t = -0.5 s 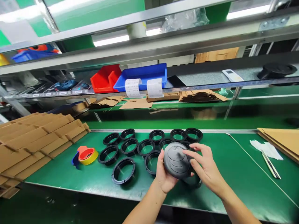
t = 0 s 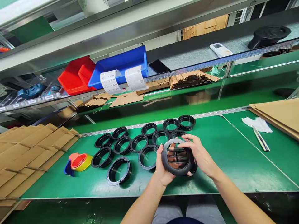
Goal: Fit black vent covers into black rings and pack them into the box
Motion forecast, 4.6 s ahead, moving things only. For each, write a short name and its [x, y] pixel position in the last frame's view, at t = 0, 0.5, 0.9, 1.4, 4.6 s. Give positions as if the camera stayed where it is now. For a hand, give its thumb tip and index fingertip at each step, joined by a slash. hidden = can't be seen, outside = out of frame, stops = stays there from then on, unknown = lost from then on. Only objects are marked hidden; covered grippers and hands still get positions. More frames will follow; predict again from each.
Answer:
round black vent cover: [177, 157] [177, 156] [175, 157] [189, 158] hidden
left hand: [163, 143]/[177, 140] [162, 142]/[178, 142] [163, 145]/[178, 143] [171, 170]/[170, 163] unknown
right hand: [193, 147]/[179, 148] [197, 147]/[183, 146] [184, 183]/[178, 157] [186, 168]/[185, 145] [213, 102]/[212, 104]

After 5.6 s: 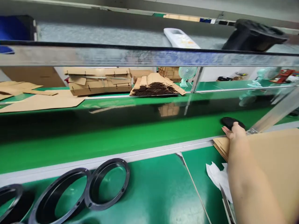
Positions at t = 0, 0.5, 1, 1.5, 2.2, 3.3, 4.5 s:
round black vent cover: [232, 123] [205, 124] hidden hidden hidden hidden outside
black plastic ring: [107, 184] [107, 184] [107, 184] [107, 184] [107, 184] [107, 184] [119, 201]
right hand: [233, 122]/[235, 124] [206, 120]/[205, 121] unknown

